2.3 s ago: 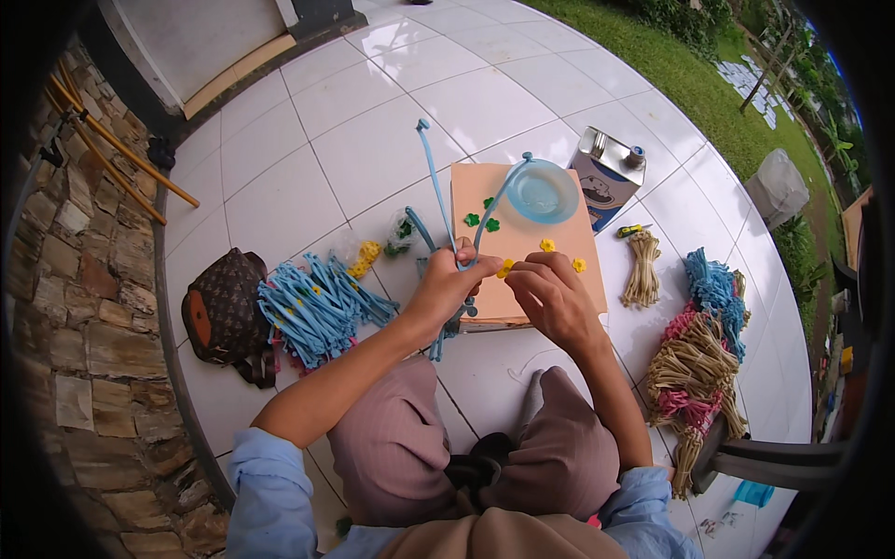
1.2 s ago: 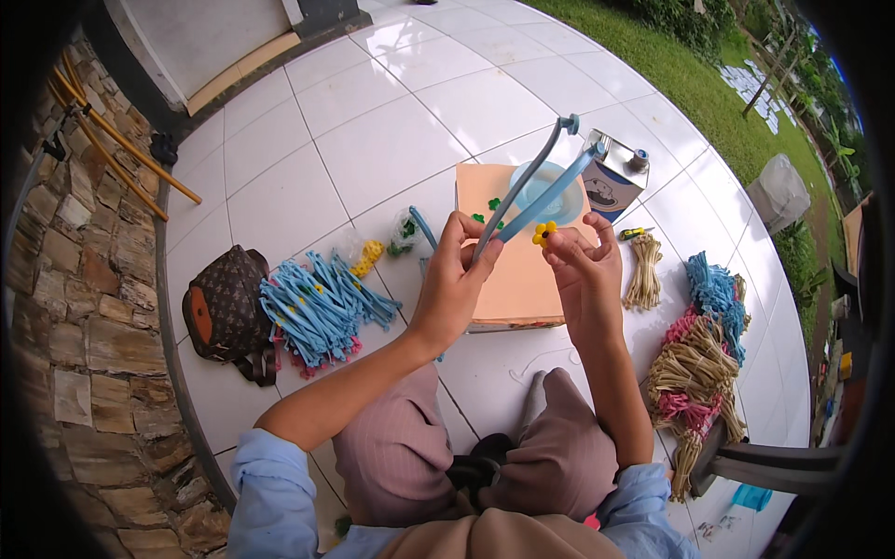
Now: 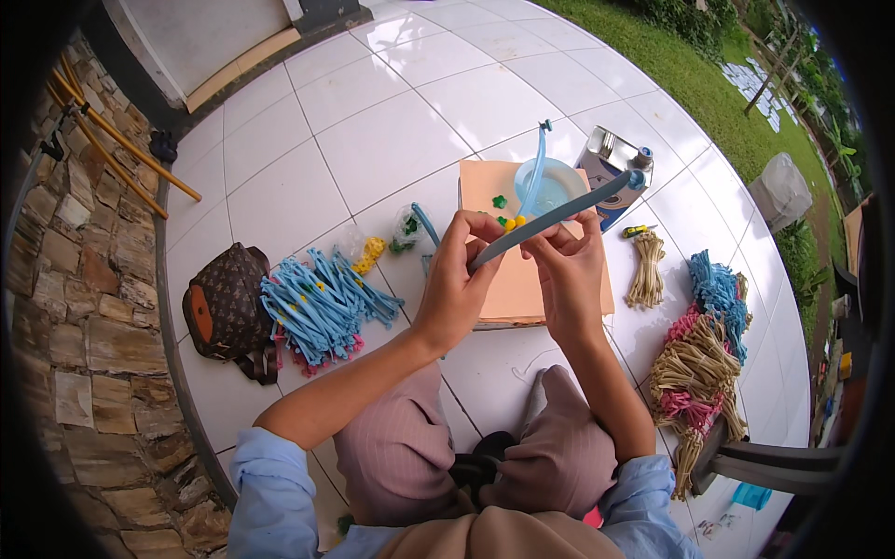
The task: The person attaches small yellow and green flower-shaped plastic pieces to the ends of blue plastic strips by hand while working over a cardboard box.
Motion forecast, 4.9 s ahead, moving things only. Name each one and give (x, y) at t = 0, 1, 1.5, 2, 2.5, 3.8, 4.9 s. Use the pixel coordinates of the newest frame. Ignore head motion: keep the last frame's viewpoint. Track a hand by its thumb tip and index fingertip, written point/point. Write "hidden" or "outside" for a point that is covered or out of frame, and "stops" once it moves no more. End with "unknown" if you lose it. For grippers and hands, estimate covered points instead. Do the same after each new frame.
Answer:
knotted blue plastic strips: (478, 260) (492, 258) (305, 235) (363, 298) (375, 298) hidden hidden
yellow plastic flower: (515, 224) (523, 218) (301, 267) hidden hidden hidden hidden
knotted blue plastic strips: hidden hidden hidden (439, 292) (444, 308) (485, 232) (437, 249)
left hand: (505, 245)/(495, 236) (501, 276)/(479, 249) (287, 221)/(266, 206) (356, 274)/(351, 258) (443, 336)/(444, 323) (515, 243)/(503, 254) (443, 210)/(452, 222)
right hand: (524, 230)/(561, 213) (535, 205)/(585, 159) (466, 257)/(459, 229) (400, 320)/(395, 311) (447, 340)/(448, 315) (581, 272)/(584, 207) (551, 305)/(565, 231)

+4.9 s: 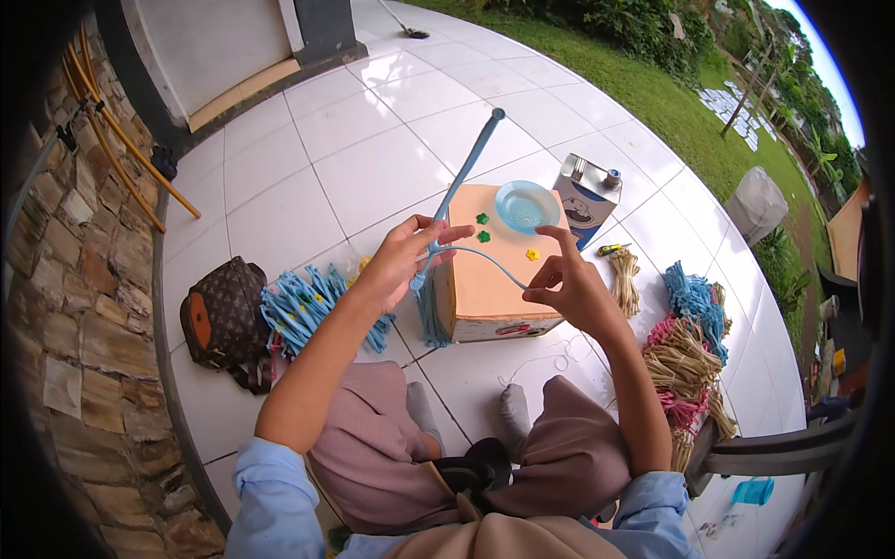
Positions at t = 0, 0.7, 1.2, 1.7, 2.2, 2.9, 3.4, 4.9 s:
knotted blue plastic strips: (432, 249) (453, 254) (474, 267) (450, 254) (405, 246) (416, 238) (424, 236) (475, 221)
green plastic flower: (484, 236) (484, 236) (484, 236) (484, 236) (484, 236) (481, 230) (460, 241) (473, 215)
left hand: (438, 215)/(445, 226) (471, 246)/(469, 256) (481, 257)/(476, 276) (453, 245)/(446, 263) (409, 225)/(410, 248) (429, 223)/(425, 246) (460, 239)/(425, 242) (464, 227)/(485, 228)
right hand: (530, 296)/(539, 233) (537, 228)/(563, 196) (562, 217)/(609, 182) (563, 219)/(612, 173) (488, 252)/(488, 212) (483, 240)/(489, 195) (478, 264)/(477, 226) (484, 216)/(525, 193)

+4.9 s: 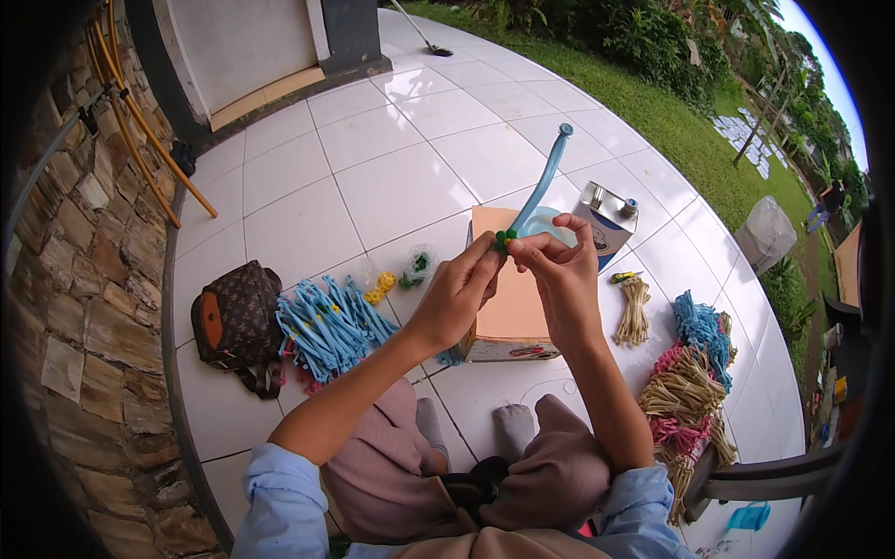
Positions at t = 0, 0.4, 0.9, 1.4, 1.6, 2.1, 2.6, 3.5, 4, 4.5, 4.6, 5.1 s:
knotted blue plastic strips: (503, 246) (506, 244) (507, 247) (492, 251) (443, 195) (469, 97) (509, 177) (472, 126) (475, 122) (511, 142) (509, 138) (492, 294)
green plastic flower: (503, 240) (505, 244) (501, 255) (513, 225) (488, 188) (395, 68) hidden hidden hidden hidden (503, 213) hidden
left hand: (494, 251)/(512, 253) (492, 258)/(510, 253) (493, 262)/(495, 279) (501, 260)/(508, 248) (451, 189)/(441, 176) (449, 82)/(461, 58) (528, 193)/(535, 158) (490, 134)/(463, 128) (492, 130)/(465, 121) (523, 137)/(512, 137) (536, 151)/(517, 133) (518, 297)/(495, 299)
right hand: (515, 242)/(551, 222) (512, 243)/(549, 226) (508, 240)/(550, 211) (527, 204)/(560, 180) (514, 161)/(532, 139) (492, 163)/(508, 108) (539, 178)/(538, 91) (606, 179)/(617, 97) (610, 188)/(612, 100) (658, 159)/(686, 109) (652, 161)/(672, 116) (556, 308)/(563, 276)

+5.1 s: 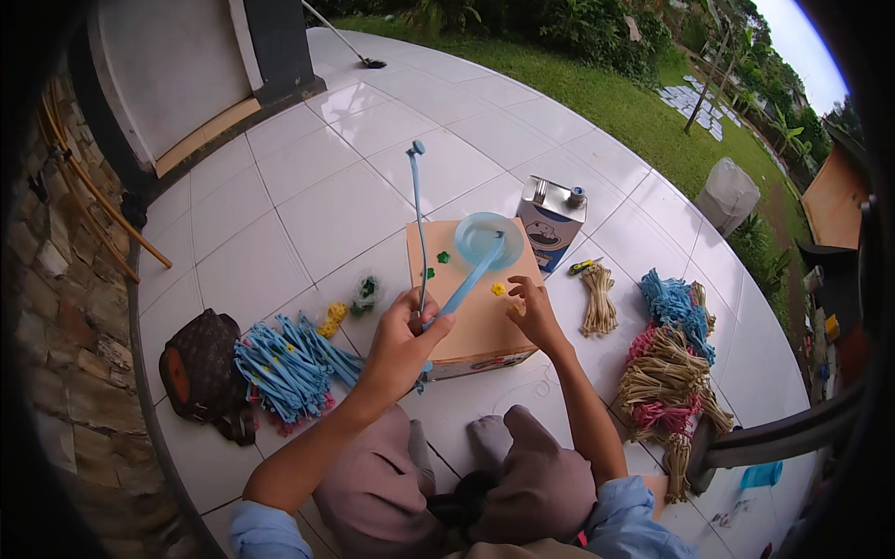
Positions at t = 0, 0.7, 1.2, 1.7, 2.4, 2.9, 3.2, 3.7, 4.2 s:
knotted blue plastic strips: (424, 321) (432, 306) (426, 317) (430, 320) (441, 299) (442, 307) (442, 305) (450, 304) (313, 244)
yellow plastic flower: (504, 307) (491, 296) (469, 318) (470, 324) (471, 284) (469, 285) (464, 284) (414, 258) (357, 228)
left hand: (453, 320)/(428, 326) (459, 304)/(437, 313) (457, 316)/(417, 318) (460, 319)/(425, 320) (457, 304)/(440, 296) (456, 307)/(442, 308) (460, 309)/(447, 308) (459, 308)/(447, 304) (322, 257)/(249, 220)
right hand: (511, 314)/(513, 281) (491, 310)/(510, 256) (472, 338)/(483, 296) (479, 334)/(482, 319) (484, 286)/(515, 263) (478, 287)/(511, 264) (476, 281)/(504, 263) (467, 284)/(512, 246) (426, 193)/(439, 169)

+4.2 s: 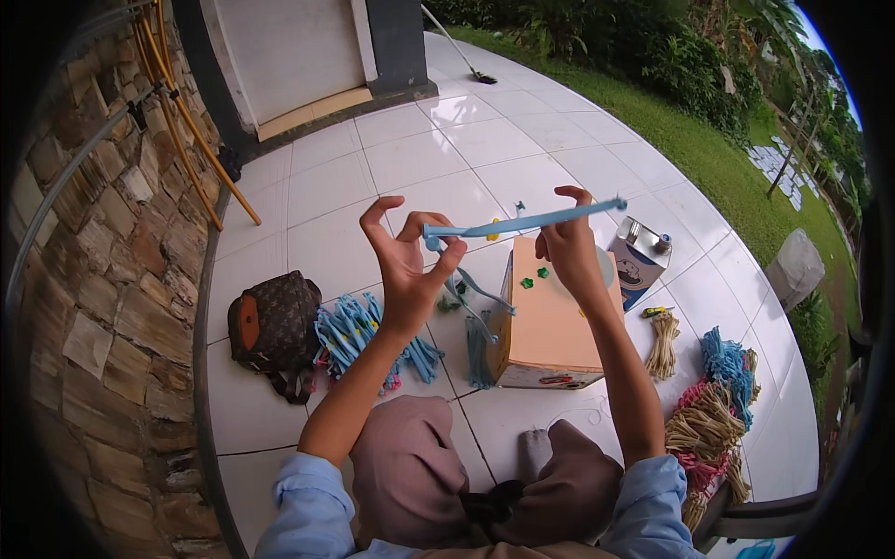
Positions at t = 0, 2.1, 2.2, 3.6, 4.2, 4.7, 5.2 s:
knotted blue plastic strips: (450, 233) (451, 273) (455, 271) (472, 275) (463, 289) (473, 277) (501, 289)
left hand: (463, 246)/(407, 197) (453, 279)/(455, 245) (457, 273)/(460, 240) (479, 282)/(476, 260) (473, 260)/(468, 272) (498, 280)/(472, 270) (523, 291)/(497, 284)
right hand: (550, 214)/(562, 195) (463, 278)/(473, 253) (475, 272)/(481, 243) (543, 265)/(571, 222) (580, 249)/(611, 210) (588, 245)/(618, 231) (571, 267)/(618, 234)

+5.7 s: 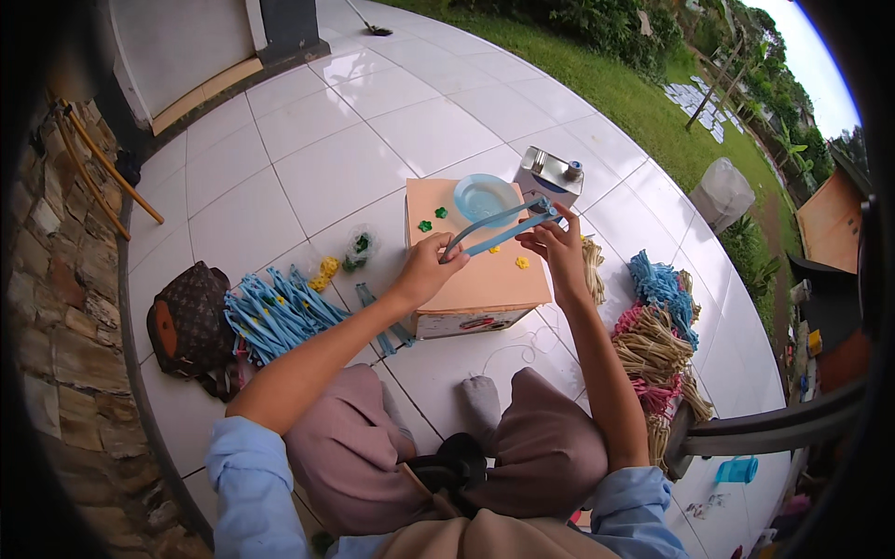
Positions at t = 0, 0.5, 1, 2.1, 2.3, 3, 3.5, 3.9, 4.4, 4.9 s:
knotted blue plastic strips: (450, 254) (424, 234) (427, 232) (440, 200) (452, 194) (429, 207) (428, 205) (433, 212) (422, 213) (441, 214)
yellow plastic flower: (494, 249) (494, 249) (496, 249) (514, 188) (518, 185) (483, 182) (467, 177) (470, 179) (466, 181) (473, 183)
left hand: (468, 255)/(447, 259) (440, 236)/(420, 248) (447, 231)/(425, 242) (463, 184)/(459, 181) (471, 183)/(468, 182) (462, 193)/(422, 217) (456, 196)/(415, 226) (456, 202)/(418, 230) (453, 199)/(422, 225) (465, 204)/(429, 229)
right hand: (538, 224)/(552, 203) (518, 227)/(528, 213) (494, 251)/(504, 230) (516, 202)/(558, 184) (521, 198)/(553, 177) (493, 194)/(527, 171) (482, 190)/(518, 175) (481, 189)/(517, 179) (474, 194)/(501, 176) (476, 176)/(527, 153)

